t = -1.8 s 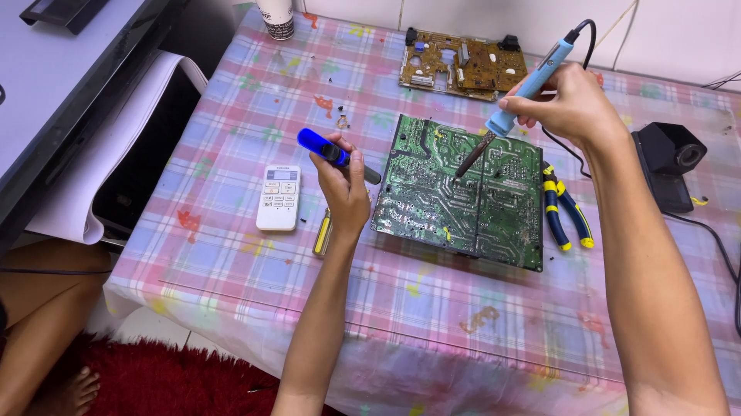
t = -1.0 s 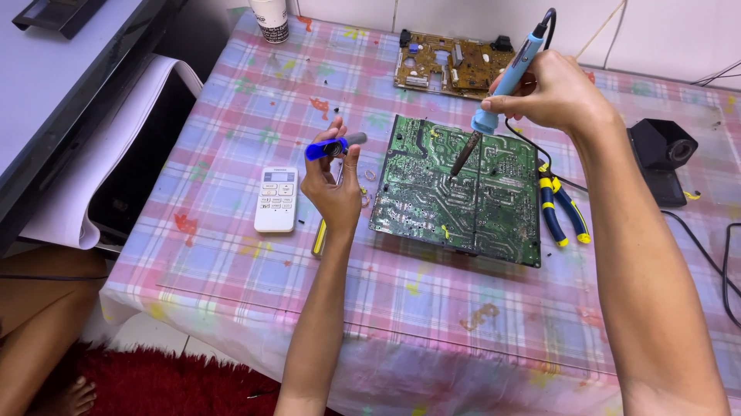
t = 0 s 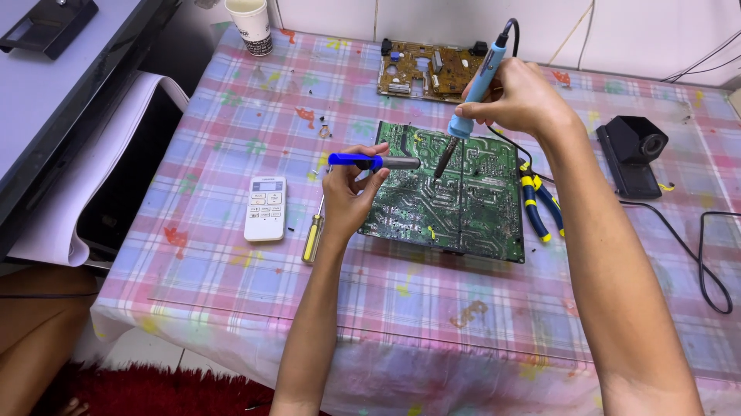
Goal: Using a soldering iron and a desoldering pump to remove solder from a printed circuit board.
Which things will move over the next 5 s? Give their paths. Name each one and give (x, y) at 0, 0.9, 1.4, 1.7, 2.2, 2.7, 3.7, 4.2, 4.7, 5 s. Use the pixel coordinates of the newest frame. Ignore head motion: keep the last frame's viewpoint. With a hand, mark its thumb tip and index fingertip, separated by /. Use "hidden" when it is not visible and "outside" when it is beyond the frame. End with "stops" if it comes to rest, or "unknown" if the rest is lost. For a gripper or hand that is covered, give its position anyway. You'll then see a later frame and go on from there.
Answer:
light blue soldering iron: (468, 111) (468, 108) (463, 107) (462, 107) (460, 106) (483, 108) (572, 165) (541, 176) (540, 182) (535, 182)
blue and gray desoldering pump: (373, 162) (379, 165) (380, 166) (377, 165) (382, 168) (389, 174) (441, 135) (366, 144) (352, 147) (350, 146)
left hand: (387, 170)/(372, 154) (392, 174)/(378, 156) (393, 175)/(380, 156) (390, 173)/(377, 155) (395, 179)/(384, 161) (402, 183)/(393, 165) (446, 161)/(451, 125) (379, 149)/(367, 135) (369, 151)/(352, 137) (365, 149)/(350, 135)
right hand: (460, 111)/(471, 107) (452, 108)/(476, 114) (447, 108)/(475, 108) (447, 107)/(475, 111) (446, 107)/(473, 108) (472, 106)/(487, 103) (582, 154)/(586, 162) (549, 166)/(555, 173) (548, 172)/(553, 178) (541, 173)/(550, 178)

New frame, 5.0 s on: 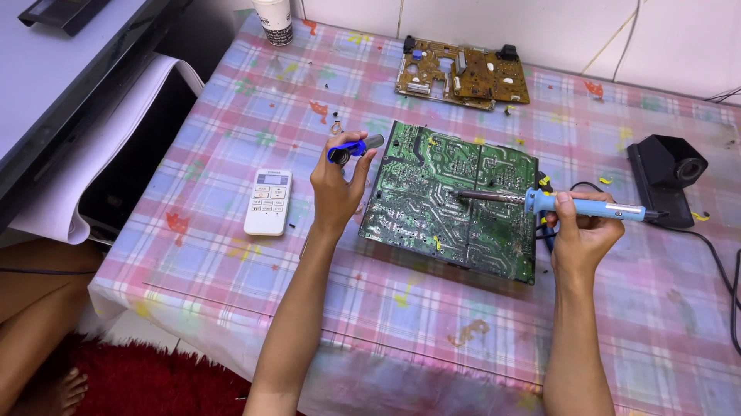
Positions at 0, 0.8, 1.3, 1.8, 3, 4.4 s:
blue and gray desoldering pump: (357, 148) (327, 158) (331, 163) (329, 165) (344, 142) (385, 167)
left hand: (372, 152)/(358, 137) (319, 153)/(337, 167) (334, 154)/(336, 156) (330, 165)/(310, 169) (361, 147)/(339, 124) (404, 178)/(383, 152)

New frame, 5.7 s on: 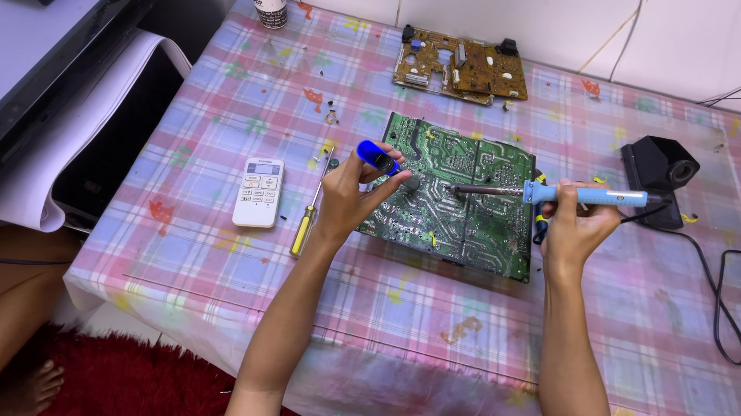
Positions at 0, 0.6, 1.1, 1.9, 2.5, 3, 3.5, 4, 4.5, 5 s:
blue and gray desoldering pump: (388, 165) (385, 169) (377, 164) (357, 148) (365, 156) (344, 145) (346, 145) (389, 169) (401, 176) (401, 179)
left hand: (407, 179)/(388, 150) (397, 170)/(380, 151) (387, 164)/(367, 144) (372, 156)/(355, 122) (380, 172)/(369, 148) (366, 147)/(337, 126) (367, 147)/(340, 125) (408, 177)/(386, 150) (421, 185)/(399, 162) (422, 189)/(399, 167)
right hand: (565, 181)/(567, 195) (564, 189)/(562, 199) (561, 189)/(560, 200) (561, 191)/(561, 202) (562, 186)/(561, 202) (562, 190)/(562, 205) (569, 191)/(569, 209) (571, 196)/(572, 209) (571, 194)/(571, 209) (561, 181)/(566, 193)

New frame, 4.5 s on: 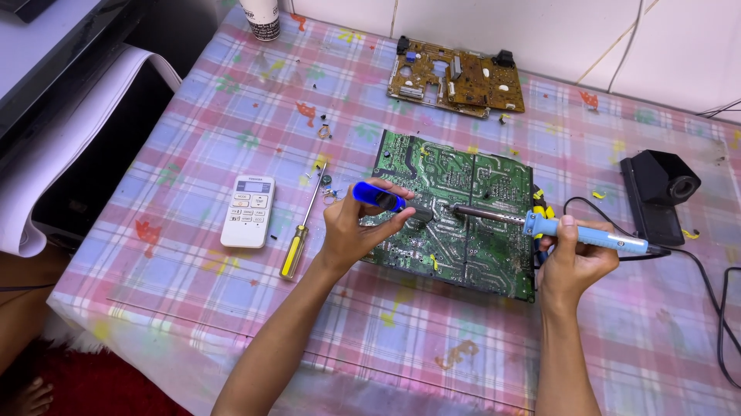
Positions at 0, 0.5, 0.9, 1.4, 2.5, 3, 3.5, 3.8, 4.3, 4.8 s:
light blue soldering iron: (549, 226) (546, 221) (538, 155) (520, 147) (545, 154) (542, 153) (527, 134) (505, 124) (499, 125) (495, 125)
blue and gray desoldering pump: (393, 202) (392, 206) (381, 199) (379, 196) (372, 192) (367, 190) (367, 188) (368, 184) (369, 183) (389, 192)
left hand: (414, 212)/(390, 188) (415, 215)/(391, 194) (406, 208)/(381, 187) (404, 209)/(381, 182) (389, 194)/(369, 179) (383, 192)/(363, 177) (382, 193)/(360, 176) (385, 189)/(363, 170) (386, 191)/(358, 163) (405, 206)/(383, 179)
right hand: (570, 217)/(570, 231) (560, 206)/(564, 218) (538, 137)/(541, 152) (512, 129)/(527, 145) (553, 137)/(551, 147) (547, 134)/(546, 144) (527, 125)/(527, 125) (499, 119)/(504, 115) (487, 121)/(504, 127) (484, 125)/(499, 124)

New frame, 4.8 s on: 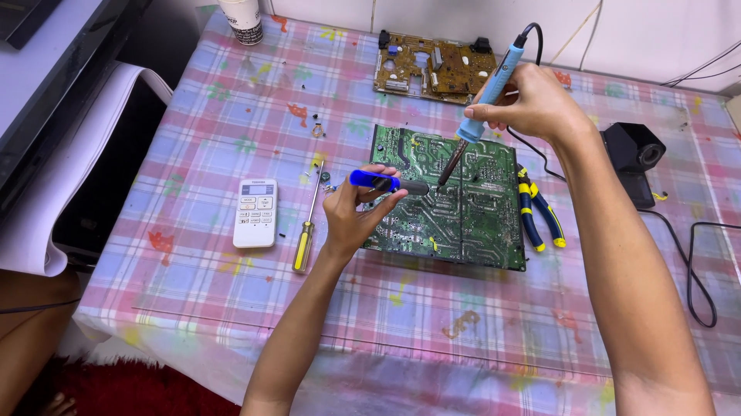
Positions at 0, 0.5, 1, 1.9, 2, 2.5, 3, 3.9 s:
light blue soldering iron: (478, 114) (489, 118) (486, 117) (487, 115) (493, 116) (577, 115) (567, 164) (533, 198)
blue and gray desoldering pump: (389, 184) (403, 195) (413, 211) (415, 221) (415, 223) (463, 137) (398, 167) (343, 159)
left hand: (405, 195)/(382, 172) (419, 208)/(402, 184) (431, 223)/(419, 201) (434, 229)/(424, 213) (433, 223)/(430, 213) (465, 162)/(466, 131) (409, 177)/(398, 156) (357, 163)/(339, 151)
right hand: (468, 115)/(481, 113) (479, 114)/(500, 119) (474, 112)/(495, 119) (474, 107)/(497, 121) (487, 109)/(500, 121) (576, 98)/(578, 104) (570, 150)/(569, 163) (539, 188)/(544, 191)

